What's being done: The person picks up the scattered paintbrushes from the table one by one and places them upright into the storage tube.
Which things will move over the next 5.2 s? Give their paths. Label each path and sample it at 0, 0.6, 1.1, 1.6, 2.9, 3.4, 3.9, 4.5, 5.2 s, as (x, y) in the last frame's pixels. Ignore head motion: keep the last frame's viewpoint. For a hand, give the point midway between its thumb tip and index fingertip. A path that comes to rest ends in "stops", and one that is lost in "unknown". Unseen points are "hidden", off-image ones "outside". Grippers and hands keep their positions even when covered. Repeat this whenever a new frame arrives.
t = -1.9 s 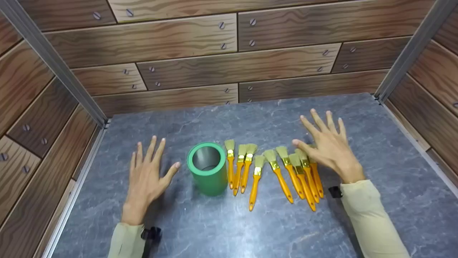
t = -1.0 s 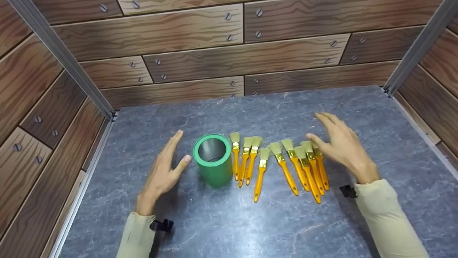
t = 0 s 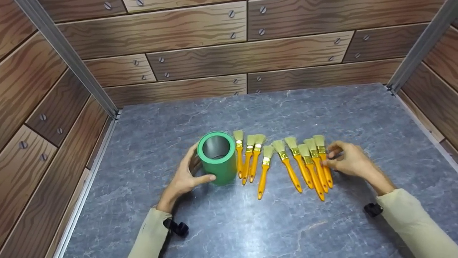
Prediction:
orange-handled paintbrush: (325, 161) (326, 161) (327, 161) (330, 153) (277, 124) (255, 124) (237, 122) (216, 128) (217, 154)
right hand: (327, 159) (327, 159) (328, 161) (329, 153) (283, 128) (262, 127) (244, 125) (224, 132) (225, 140)

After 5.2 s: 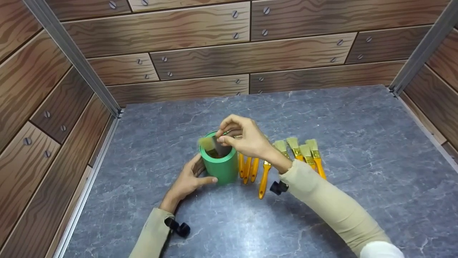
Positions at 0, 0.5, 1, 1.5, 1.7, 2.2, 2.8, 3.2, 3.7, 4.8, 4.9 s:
orange-handled paintbrush: (319, 166) (319, 166) (319, 166) (319, 166) (319, 166) (319, 166) (319, 166) (321, 167) (321, 167) (314, 148) (313, 146)
right hand: (227, 139) (235, 136) (265, 129) (295, 132) (303, 138) (317, 156) (322, 168) (323, 169) (323, 168) (317, 151) (316, 149)

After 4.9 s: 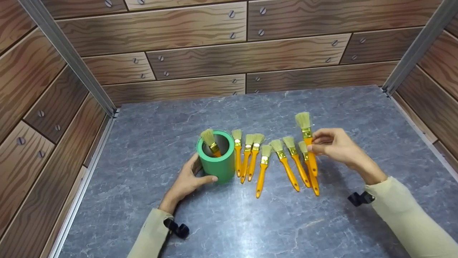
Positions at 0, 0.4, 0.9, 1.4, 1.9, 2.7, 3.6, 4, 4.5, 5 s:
orange-handled paintbrush: (309, 145) (300, 137) (279, 132) (257, 126) (236, 124) (213, 133) (211, 152) stops
right hand: (312, 148) (302, 143) (282, 138) (262, 132) (241, 129) (219, 138) (227, 139) (243, 140) (271, 136) (292, 143)

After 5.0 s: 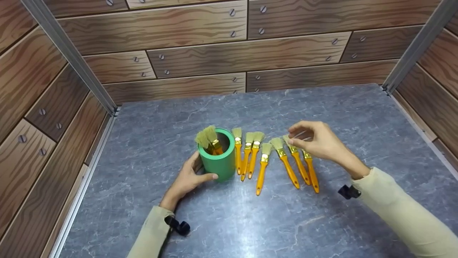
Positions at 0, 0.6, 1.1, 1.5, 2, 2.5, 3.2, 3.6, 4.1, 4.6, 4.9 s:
orange-handled paintbrush: (311, 166) (311, 166) (311, 166) (311, 165) (310, 165) (312, 146) (293, 128) (282, 122) (263, 121) (242, 121) (232, 120)
right hand: (292, 141) (306, 157) (314, 169) (314, 171) (314, 170) (314, 152) (296, 139) (287, 133) (269, 130) (248, 131) (239, 130)

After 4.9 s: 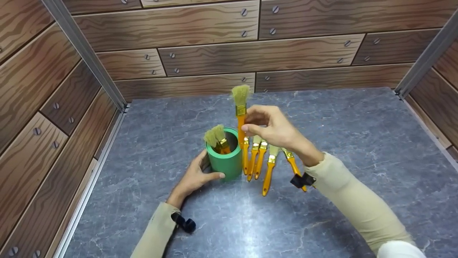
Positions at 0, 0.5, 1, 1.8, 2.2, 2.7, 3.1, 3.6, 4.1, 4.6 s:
orange-handled paintbrush: (241, 120) (232, 118) (228, 122) (229, 143) stops
right hand: (248, 130) (239, 128) (235, 129) (244, 129) (263, 133) (282, 138) (296, 147) (307, 162) (310, 166) (310, 167)

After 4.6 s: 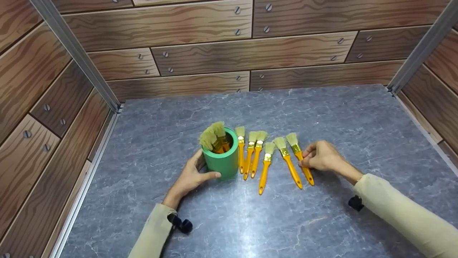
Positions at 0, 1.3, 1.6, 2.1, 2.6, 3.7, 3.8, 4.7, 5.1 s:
orange-handled paintbrush: (302, 159) (289, 135) (284, 132) (270, 125) (252, 119) (223, 122) (221, 124) (218, 147) (218, 147)
right hand: (305, 164) (293, 144) (287, 140) (275, 133) (258, 128) (230, 129) (228, 131) (232, 138) (245, 140)

